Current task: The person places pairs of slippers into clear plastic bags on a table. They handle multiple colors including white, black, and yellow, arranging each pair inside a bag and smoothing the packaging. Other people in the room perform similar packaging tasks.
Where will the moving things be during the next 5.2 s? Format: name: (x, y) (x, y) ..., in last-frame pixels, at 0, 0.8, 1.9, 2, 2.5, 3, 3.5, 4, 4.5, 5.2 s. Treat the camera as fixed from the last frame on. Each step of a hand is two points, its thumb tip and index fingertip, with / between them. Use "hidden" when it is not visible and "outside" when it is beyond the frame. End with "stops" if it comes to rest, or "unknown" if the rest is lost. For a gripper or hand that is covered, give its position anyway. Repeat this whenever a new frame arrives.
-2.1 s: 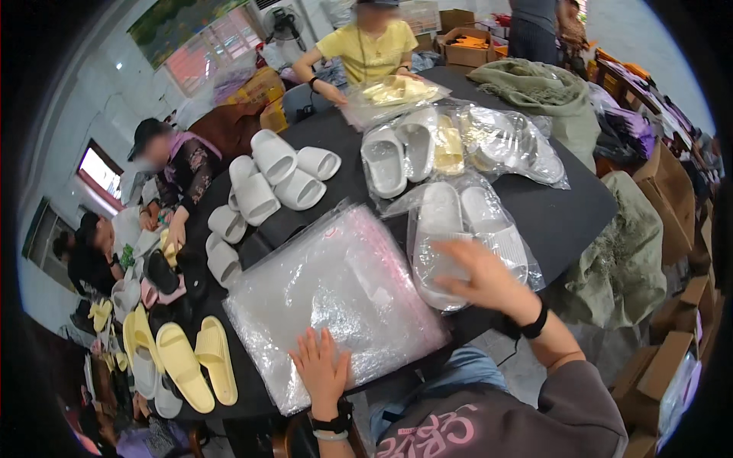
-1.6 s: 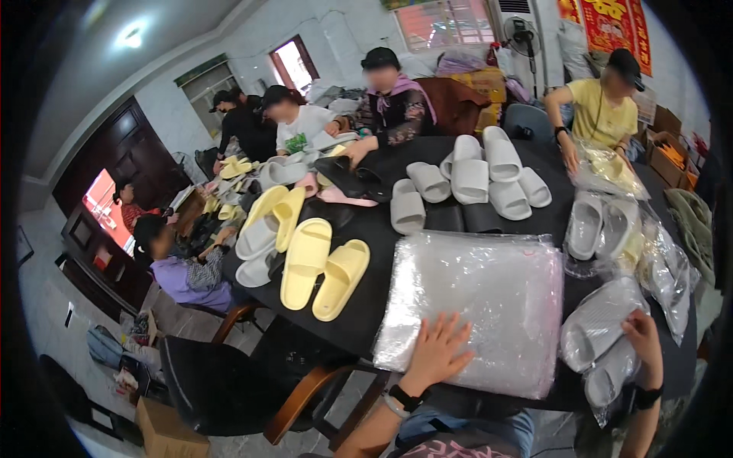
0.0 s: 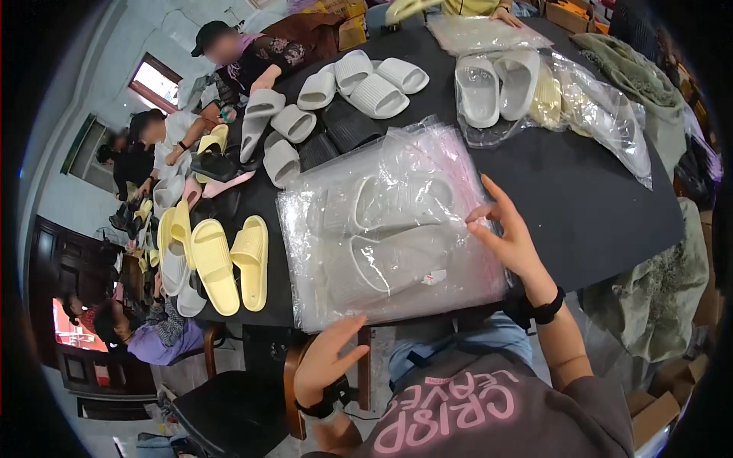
pair of light gray slippers: (384, 232) (384, 232) (412, 234) (432, 229) (548, 155) (327, 305) (395, 234) (395, 237) (304, 251) (176, 247)
left hand: (363, 335)/(357, 314) (337, 279)/(319, 261) (316, 273)/(309, 261) (312, 274)/(307, 261) (307, 280)/(299, 264) (355, 282)/(333, 261) (346, 274)/(321, 255) (405, 258)/(394, 228) (299, 268)/(294, 254) (185, 255)/(178, 245)
right hand: (471, 227)/(487, 177) (528, 256)/(497, 255) (421, 247)/(411, 240) (443, 244)/(432, 237) (577, 179)/(570, 168) (351, 327)/(338, 302) (391, 253)/(382, 231) (455, 266)/(466, 226) (460, 267)/(465, 230) (460, 268)/(463, 233)

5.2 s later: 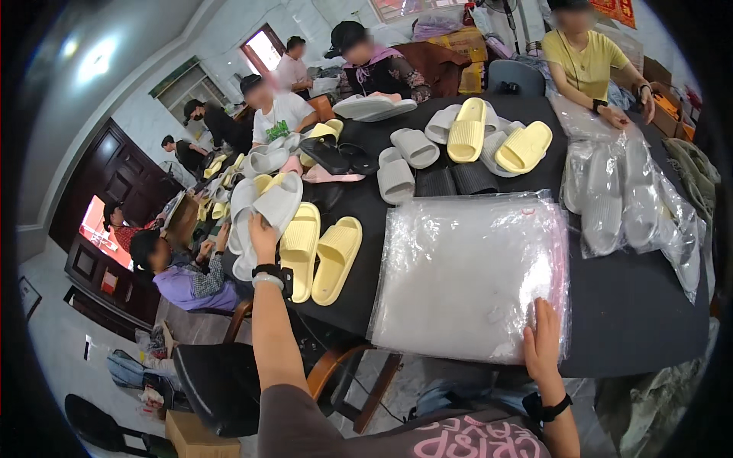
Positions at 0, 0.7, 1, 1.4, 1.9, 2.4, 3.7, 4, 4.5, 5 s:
pair of light gray slippers: (621, 200) (621, 200) (621, 200) (621, 200) (621, 200) (630, 242) (479, 282) stops
clear plastic bag: (621, 200) (621, 200) (621, 200) (621, 200) (621, 200) (634, 240) (491, 283) (510, 282) (507, 290) (484, 287)
left hand: (268, 223)/(265, 210) (351, 283)/(339, 260) (397, 294)/(379, 274) (419, 314)/(407, 282) (474, 337)/(471, 305) (486, 343)/(477, 304) (463, 347)/(462, 330) (395, 325)/(395, 305) (419, 308)/(415, 279) (431, 313)/(413, 286)
right hand: (529, 331)/(542, 301) (525, 335)/(540, 300) (547, 327)/(569, 293) (534, 327)/(560, 294) (613, 249)/(618, 222) (657, 229)/(661, 218) (548, 319)/(583, 278) (562, 326)/(564, 318) (553, 311)/(543, 296) (538, 289)/(536, 264)

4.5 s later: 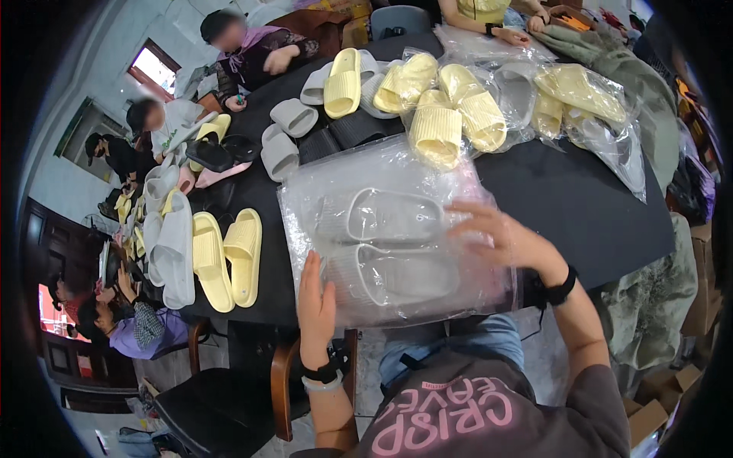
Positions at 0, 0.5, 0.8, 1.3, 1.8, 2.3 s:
pair of light gray slippers: (387, 246) (387, 246) (365, 244) (412, 237) (554, 194) (346, 279)
clear plastic bag: (401, 243) (380, 245) (378, 246) (388, 248) (380, 235) (390, 216)
left hand: (330, 284)/(316, 255) (345, 284)/(317, 262) (350, 283)/(329, 259) (355, 278)/(327, 258) (346, 275)/(314, 258) (380, 291)/(360, 263)
right hand: (475, 246)/(457, 233) (449, 226)/(437, 201) (407, 277)/(389, 264) (440, 256)/(426, 248) (574, 221)/(566, 204) (390, 299)/(376, 281)

